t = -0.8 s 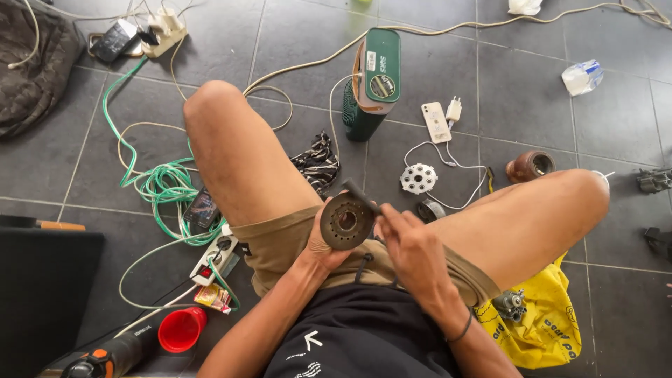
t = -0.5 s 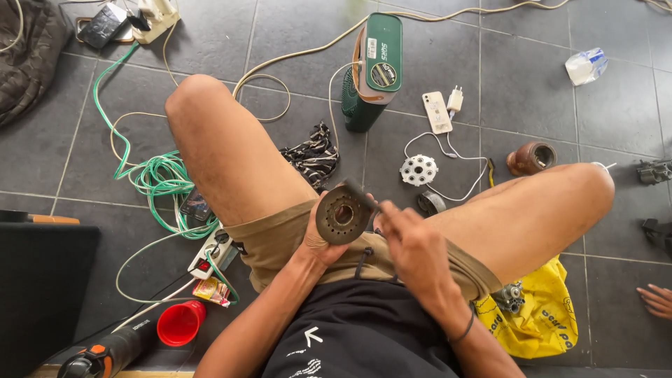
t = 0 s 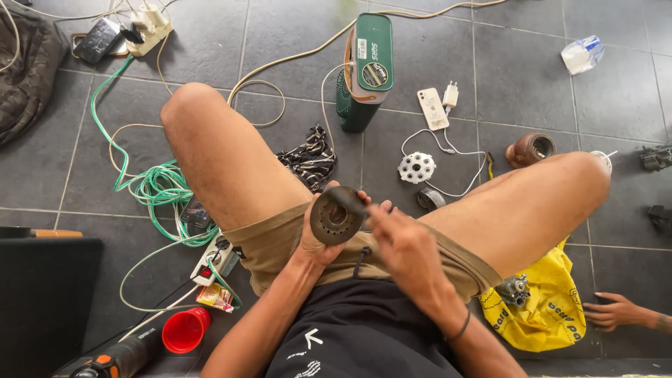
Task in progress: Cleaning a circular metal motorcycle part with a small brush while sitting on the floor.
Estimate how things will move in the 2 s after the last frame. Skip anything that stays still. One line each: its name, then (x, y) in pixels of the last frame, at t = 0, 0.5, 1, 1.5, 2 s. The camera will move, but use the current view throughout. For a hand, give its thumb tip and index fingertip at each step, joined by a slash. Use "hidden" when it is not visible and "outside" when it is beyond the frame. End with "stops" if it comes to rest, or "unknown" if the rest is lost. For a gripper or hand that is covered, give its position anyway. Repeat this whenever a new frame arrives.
round perforated metal clutch disc: (336, 216) (337, 216) (353, 230) (362, 256) (365, 251)
small black brush: (352, 205) (330, 231) (352, 237) (379, 246) (380, 248)
left hand: (318, 195)/(335, 189) (319, 196)/(334, 196) (331, 208)/(356, 206) (335, 237)/(355, 238) (346, 225)/(360, 232)
right hand: (373, 227)/(367, 206) (353, 254)/(350, 231) (377, 266)/(374, 240) (404, 275)/(402, 249) (408, 278)/(407, 251)

